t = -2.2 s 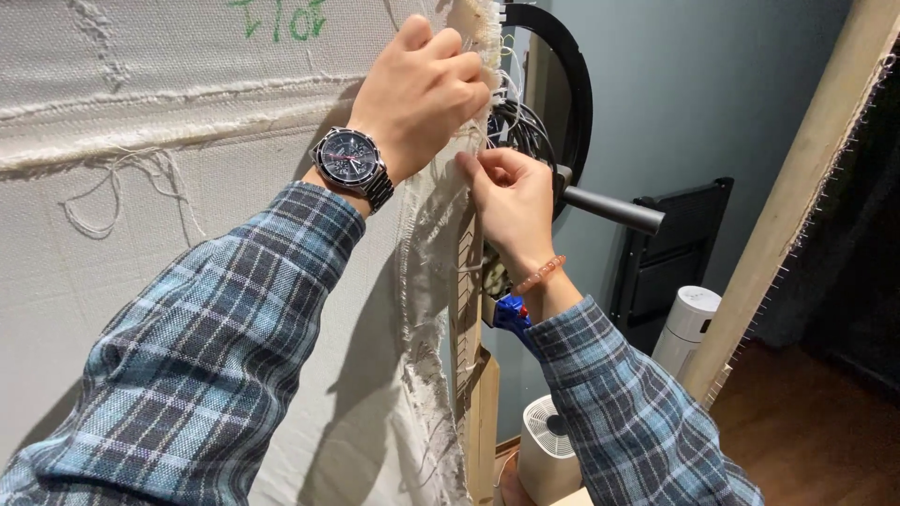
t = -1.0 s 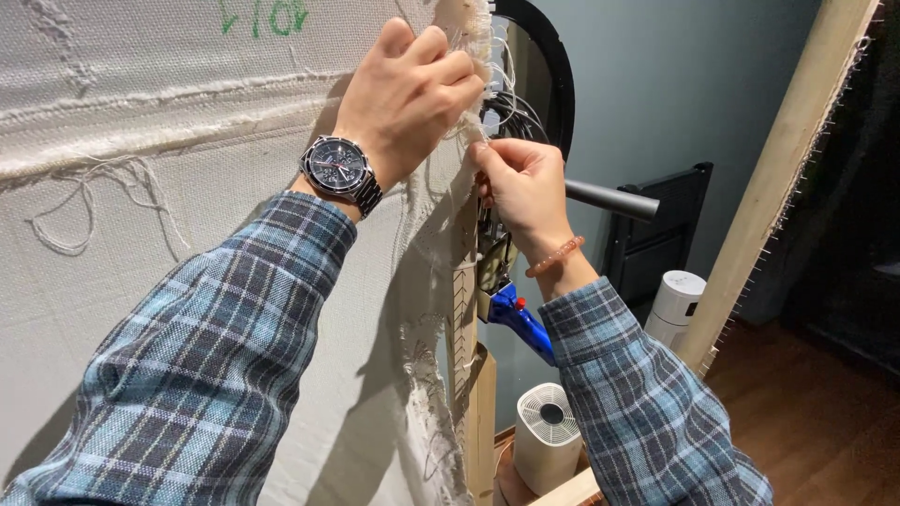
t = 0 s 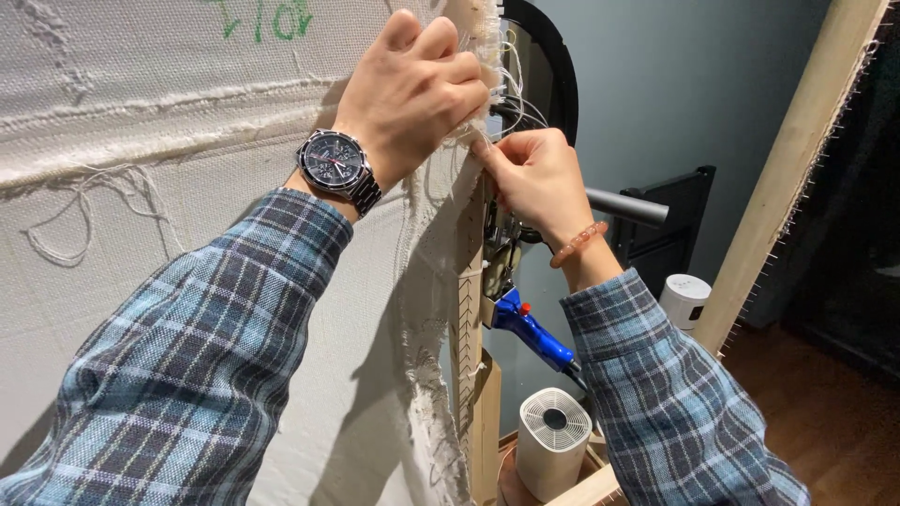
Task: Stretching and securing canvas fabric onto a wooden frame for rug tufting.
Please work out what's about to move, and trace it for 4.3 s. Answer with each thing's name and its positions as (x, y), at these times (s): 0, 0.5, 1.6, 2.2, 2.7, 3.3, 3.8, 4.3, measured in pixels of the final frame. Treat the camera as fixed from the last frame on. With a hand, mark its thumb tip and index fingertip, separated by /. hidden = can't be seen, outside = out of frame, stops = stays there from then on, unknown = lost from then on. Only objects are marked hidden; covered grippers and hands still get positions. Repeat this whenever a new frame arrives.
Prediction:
white canvas tufting fabric: (222, 197) (220, 198) (226, 198) (225, 211) (232, 205) (235, 207) (234, 218) (237, 218)
left hand: (468, 76)/(450, 106) (469, 83)/(457, 103) (460, 74)/(465, 92) (458, 105)/(454, 131) (454, 109)/(450, 132) (450, 107)/(455, 137) (465, 143)/(460, 143) (454, 135)/(448, 158)
right hand: (470, 137)/(489, 179) (465, 134)/(483, 152) (480, 126)/(477, 130) (481, 150)/(476, 168) (461, 158)/(466, 166) (475, 157)/(475, 160) (461, 172)/(469, 177) (461, 183)/(466, 190)

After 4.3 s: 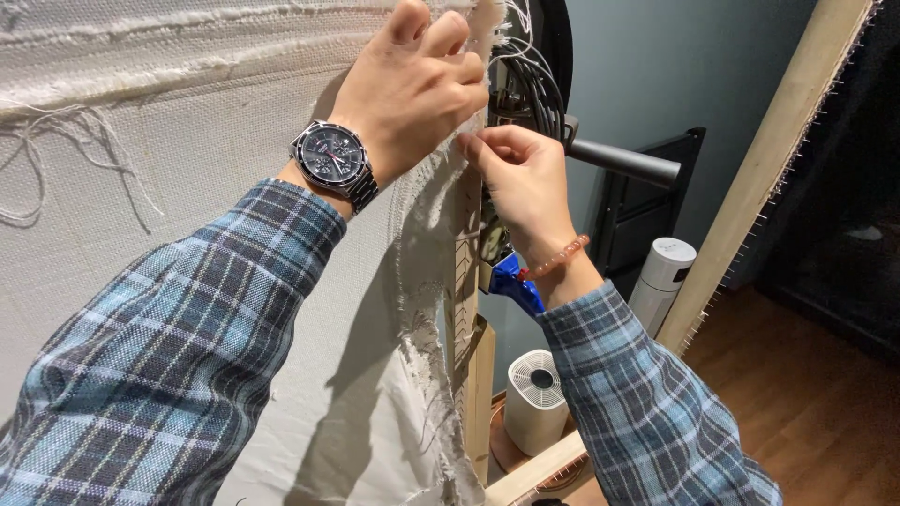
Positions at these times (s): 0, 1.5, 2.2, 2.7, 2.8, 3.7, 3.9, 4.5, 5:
white canvas tufting fabric: (214, 176) (222, 176) (221, 173) (216, 187) (218, 187) (223, 185) stops
left hand: (452, 83)/(446, 109) (463, 87)/(451, 115) (452, 90)/(448, 119) (460, 121)/(448, 134) stops
right hand: (461, 137)/(465, 146) (484, 129)/(477, 144) (477, 123)/(474, 142) (471, 161)/(476, 167) (458, 169)/(473, 168) (449, 164)/(466, 206) (466, 161)/(472, 196) (480, 160)/(475, 176) (476, 154)/(474, 179)

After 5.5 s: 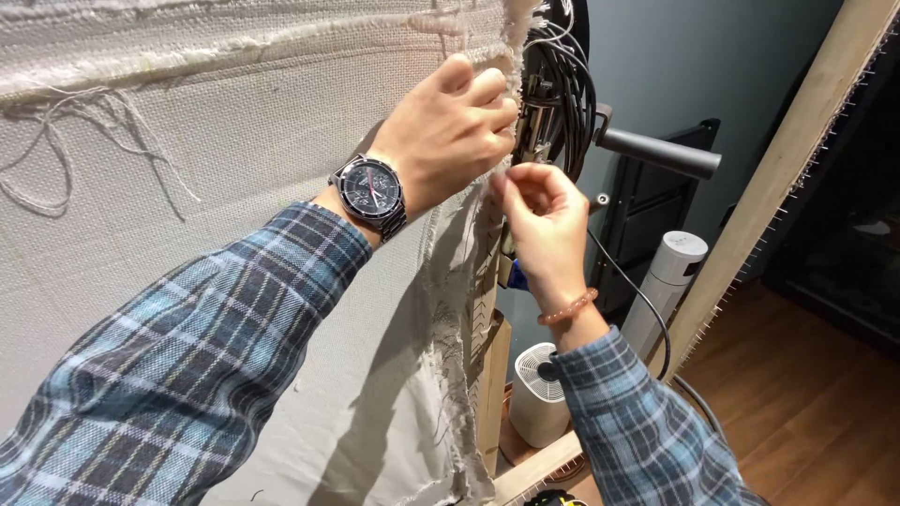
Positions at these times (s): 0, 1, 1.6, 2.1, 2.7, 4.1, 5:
white canvas tufting fabric: (246, 194) (254, 194) (261, 191) (258, 192) (260, 197) (244, 216) (242, 240)
left hand: (489, 131)/(475, 154) (494, 138)/(480, 156) (500, 134)/(485, 155) (498, 128)/(483, 158) (495, 142)/(485, 153) (462, 178)/(439, 115) (461, 210)/(449, 139)
right hand: (496, 178)/(507, 175) (484, 176)/(493, 220) (503, 175)/(503, 204) (507, 173)/(506, 195) (498, 168)/(500, 188) (480, 214)/(495, 215) (473, 232)/(481, 231)

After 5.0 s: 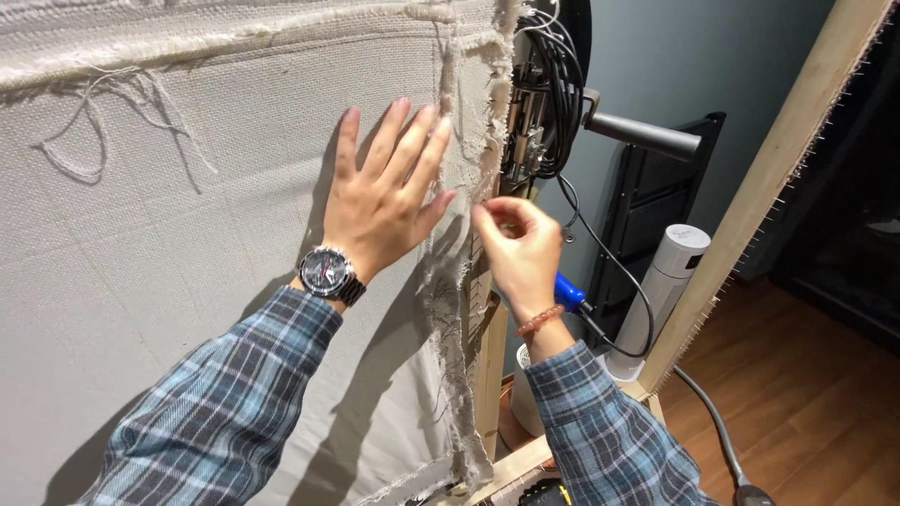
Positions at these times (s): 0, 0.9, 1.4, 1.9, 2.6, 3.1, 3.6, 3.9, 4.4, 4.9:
white canvas tufting fabric: (260, 211) (267, 204) (272, 197) (277, 193) (276, 198) (276, 211) stops
left hand: (462, 188)/(451, 119) (485, 141)/(476, 152) (483, 139)/(474, 156) (484, 148)/(486, 153) (489, 148)/(487, 152) (492, 162)/(486, 168) (481, 159)/(478, 175) (484, 158)/(478, 178) (488, 171)/(490, 170) (488, 166)/(489, 169)
right hand: (473, 209)/(481, 208) (465, 194)/(475, 205) (487, 174)/(496, 211) (502, 175)/(496, 177) (500, 172)/(494, 179) (501, 183)/(495, 183) (474, 191)/(506, 218) (486, 194)/(503, 217) (496, 195)/(492, 195) (502, 194)/(499, 190)

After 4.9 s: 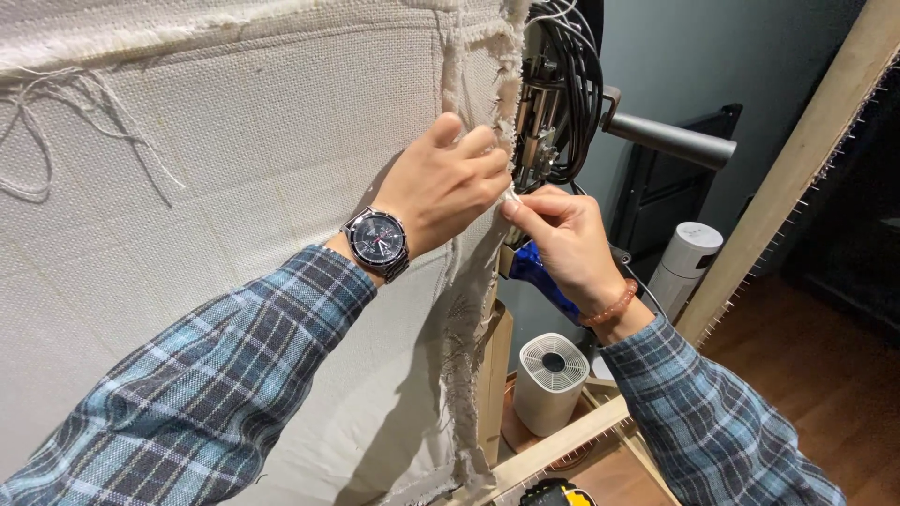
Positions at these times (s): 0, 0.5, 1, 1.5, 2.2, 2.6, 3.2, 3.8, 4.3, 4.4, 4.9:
white canvas tufting fabric: (256, 225) (257, 224) (252, 237) (259, 239) (255, 236) (259, 236) (252, 243) (252, 254) stops
left hand: (489, 176)/(490, 179) (489, 179)/(489, 181) (484, 184)/(477, 193) (481, 186)/(470, 202) (488, 193)/(472, 205) (484, 189)/(486, 194) (483, 198)/(480, 198) (489, 208)/(478, 208) (477, 211)/(477, 218) stops
right hand: (504, 206)/(500, 201) (499, 201)/(494, 202) (491, 215)/(498, 211) (475, 234)/(494, 238) (494, 216)/(502, 247) (496, 216)/(491, 216) (499, 215)/(490, 217) (495, 229)/(492, 226) (467, 243)/(476, 249) (468, 246)/(476, 256) (461, 253)/(467, 259)

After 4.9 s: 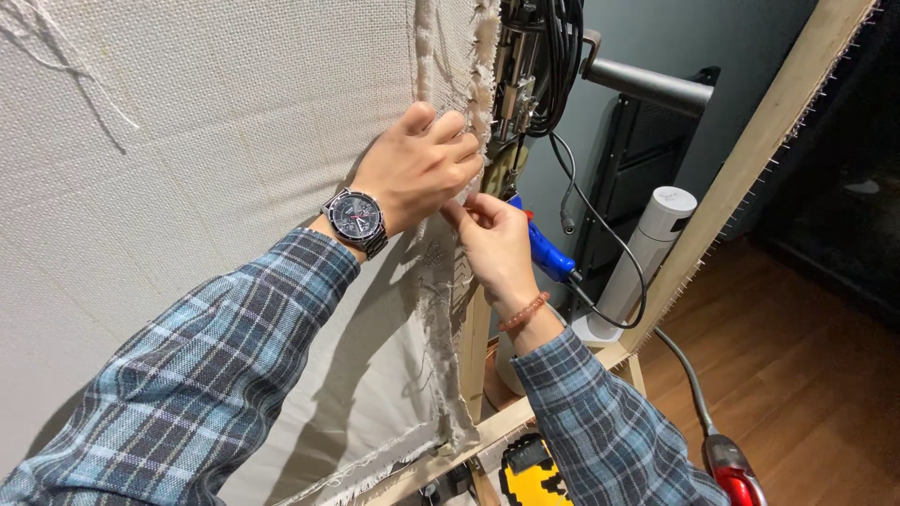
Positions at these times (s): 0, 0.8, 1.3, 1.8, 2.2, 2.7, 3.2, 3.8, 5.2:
white canvas tufting fabric: (236, 208) (241, 203) (240, 204) (244, 208) (245, 207) (247, 215) (243, 224) stops
left hand: (459, 161)/(459, 167) (458, 160)/(459, 167) (463, 158)/(458, 166) (459, 164)/(460, 166) (460, 163)/(460, 167) (466, 166)/(464, 166) (466, 180)/(460, 186) stops
right hand: (445, 207)/(451, 213) (473, 196)/(463, 204) (477, 195)/(465, 202) (479, 189)/(470, 201) (484, 187)/(476, 191) (483, 182)/(475, 188) (458, 204)/(468, 189) (461, 209)/(457, 234) (481, 205)/(471, 211)

